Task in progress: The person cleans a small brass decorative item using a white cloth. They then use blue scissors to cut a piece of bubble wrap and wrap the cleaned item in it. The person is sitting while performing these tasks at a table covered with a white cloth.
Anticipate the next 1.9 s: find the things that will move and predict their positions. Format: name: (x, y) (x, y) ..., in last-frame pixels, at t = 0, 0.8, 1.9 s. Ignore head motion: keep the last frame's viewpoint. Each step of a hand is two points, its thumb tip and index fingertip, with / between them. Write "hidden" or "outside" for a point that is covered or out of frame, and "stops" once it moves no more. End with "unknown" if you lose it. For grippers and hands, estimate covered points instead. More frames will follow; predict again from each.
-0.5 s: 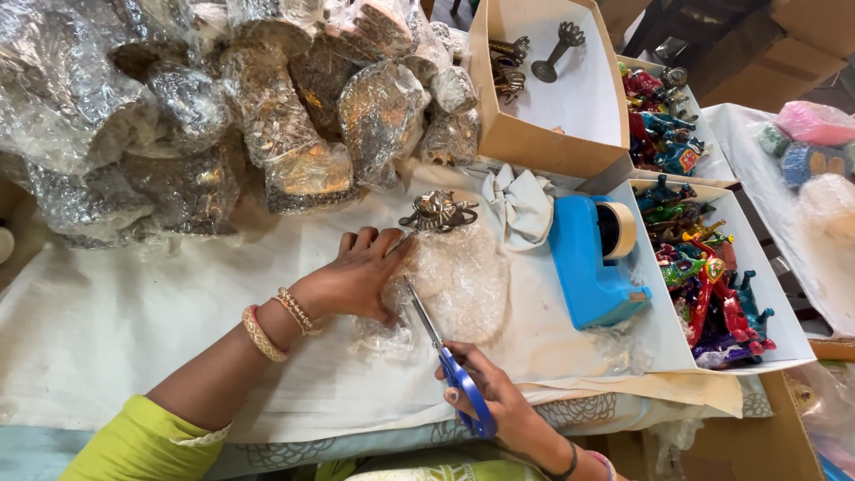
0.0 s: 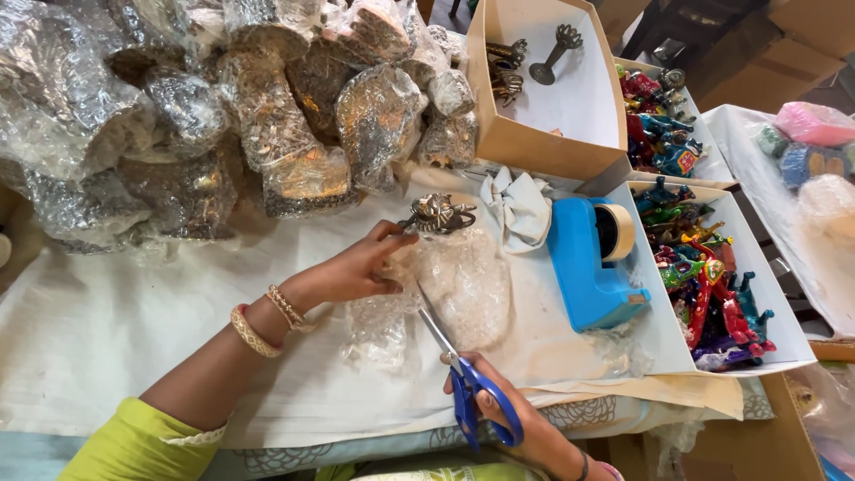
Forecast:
blue-handled scissors: (460, 369) (470, 372) (477, 369)
bubble wrap piece: (436, 294) (441, 281) (447, 272)
left hand: (402, 291)/(422, 238) (425, 285)/(430, 215) (434, 296)/(430, 213)
right hand: (480, 389)/(444, 361) (483, 421)/(465, 360) (471, 397)/(471, 364)

